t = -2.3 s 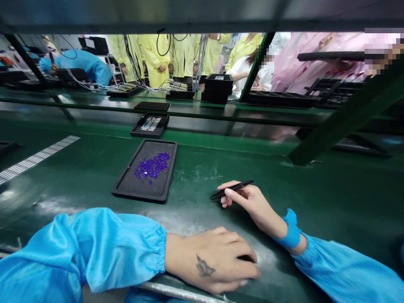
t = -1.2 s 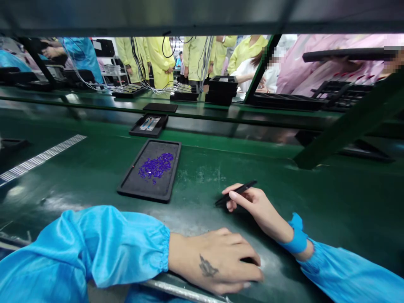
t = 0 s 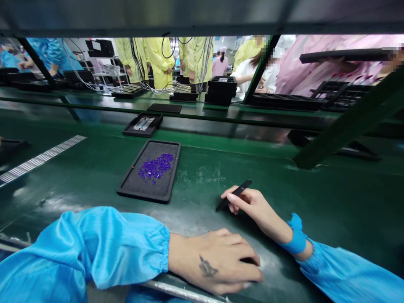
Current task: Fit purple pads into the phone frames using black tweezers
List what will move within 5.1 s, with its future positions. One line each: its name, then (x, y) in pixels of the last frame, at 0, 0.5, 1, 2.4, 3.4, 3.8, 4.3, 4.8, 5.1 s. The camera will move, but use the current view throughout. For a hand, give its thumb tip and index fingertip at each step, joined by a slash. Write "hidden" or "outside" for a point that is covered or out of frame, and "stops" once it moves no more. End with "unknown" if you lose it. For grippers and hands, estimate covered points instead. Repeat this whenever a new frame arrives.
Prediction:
left hand: (250, 287)/(256, 277) (250, 289)/(257, 278) (258, 294)/(259, 272) (249, 280)/(255, 270) (252, 285)/(258, 273) (252, 286)/(258, 273) (252, 286)/(258, 273) (252, 286)/(258, 273) (251, 282)/(258, 272)
right hand: (225, 193)/(222, 198) (225, 192)/(223, 198) (224, 189)/(226, 198) (224, 189)/(221, 192) (226, 187)/(220, 188) (225, 187)/(221, 194) (224, 187)/(223, 194) (224, 188)/(223, 196) (224, 187)/(222, 193)

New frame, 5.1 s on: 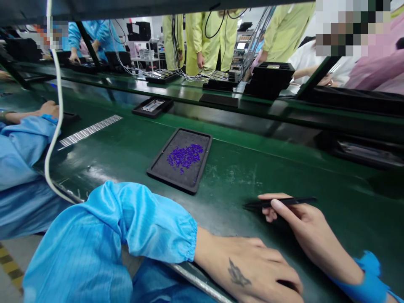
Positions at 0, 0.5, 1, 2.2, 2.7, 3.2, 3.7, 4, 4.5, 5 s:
black tweezers: (282, 202) (283, 201) (355, 221) outside outside outside outside outside outside outside
black tray of purple pads: (182, 159) (182, 159) (205, 172) (374, 254) (362, 248) (362, 248) (362, 248) (366, 248) (377, 257) (381, 260)
left hand: outside (205, 210)/(207, 207) (188, 198)/(190, 196) (317, 268)/(319, 275) outside unknown
right hand: (267, 197)/(259, 202) (270, 198)/(259, 201) (348, 217)/(312, 205) outside/(399, 214) (395, 224)/(391, 237) outside/(403, 232) (400, 218)/(391, 210) outside (354, 296)/(351, 276) outside

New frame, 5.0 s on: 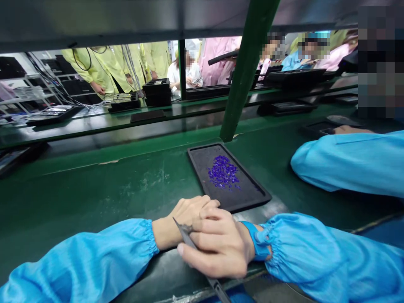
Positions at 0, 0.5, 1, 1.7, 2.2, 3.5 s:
black tweezers: (201, 259) (181, 261) (193, 232) (124, 289) (138, 271) (171, 181)
black tray of purple pads: (226, 177) (225, 178) (190, 182) (99, 189) (91, 188) (85, 198)
right hand: (190, 254)/(180, 247) (194, 280)/(202, 273) (197, 242)/(181, 242) (126, 280)/(98, 294) (133, 267)/(116, 269) (162, 184)/(165, 186)

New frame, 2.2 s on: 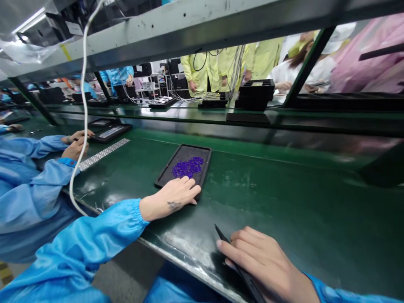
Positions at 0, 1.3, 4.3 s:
black tweezers: (239, 265) (268, 201) (266, 204)
black tray of purple pads: (186, 167) (181, 175) (181, 175)
left hand: (194, 200)/(191, 195) outside unknown
right hand: (233, 258)/(215, 246) (256, 198)/(254, 201) (255, 199)/(249, 202)

